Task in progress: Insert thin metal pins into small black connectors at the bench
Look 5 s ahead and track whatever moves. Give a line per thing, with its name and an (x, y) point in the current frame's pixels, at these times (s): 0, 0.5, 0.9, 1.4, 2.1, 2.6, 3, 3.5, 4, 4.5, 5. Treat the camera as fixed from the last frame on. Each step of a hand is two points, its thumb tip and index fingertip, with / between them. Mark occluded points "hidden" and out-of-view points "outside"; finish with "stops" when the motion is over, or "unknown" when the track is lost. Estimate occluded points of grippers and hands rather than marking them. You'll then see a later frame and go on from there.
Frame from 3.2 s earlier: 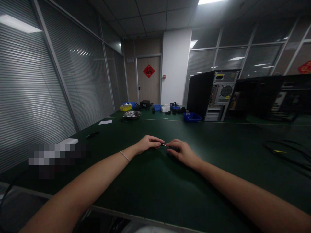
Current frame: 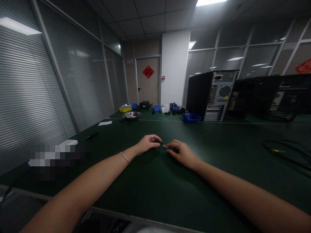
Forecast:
left hand: (160, 145)/(162, 141) (161, 145)/(165, 142) (161, 146)/(164, 142) (160, 143)/(162, 139) (159, 142)/(159, 137) (158, 142)/(159, 137) (158, 142)/(159, 135) (159, 143)/(160, 139) stops

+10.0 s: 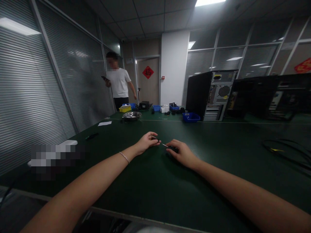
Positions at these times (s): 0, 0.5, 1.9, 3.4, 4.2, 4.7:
small black plastic connector housing: (156, 138) (158, 136) (161, 144) stops
left hand: (158, 141)/(158, 135) (159, 140)/(161, 136) (160, 144)/(162, 142) stops

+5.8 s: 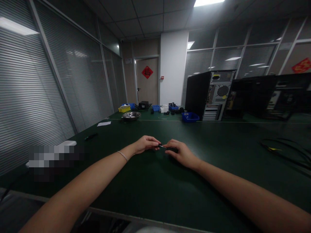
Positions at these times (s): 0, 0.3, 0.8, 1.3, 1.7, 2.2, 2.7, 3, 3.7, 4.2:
small black plastic connector housing: (159, 145) (160, 144) (160, 144) (157, 146) (158, 151) (156, 150) (156, 147) (159, 147) (161, 149) (164, 147)
tiny green circuit board: hidden hidden hidden hidden (165, 154) (165, 154) (166, 153) (168, 147) stops
left hand: (158, 145)/(160, 143) (159, 143)/(161, 142) (160, 142)/(161, 142) (161, 141)/(161, 147) (164, 149)/(164, 150) (157, 160)/(160, 150) (159, 154)/(163, 146) (162, 154)/(166, 144) (166, 157)/(167, 146) (167, 154)/(166, 144)

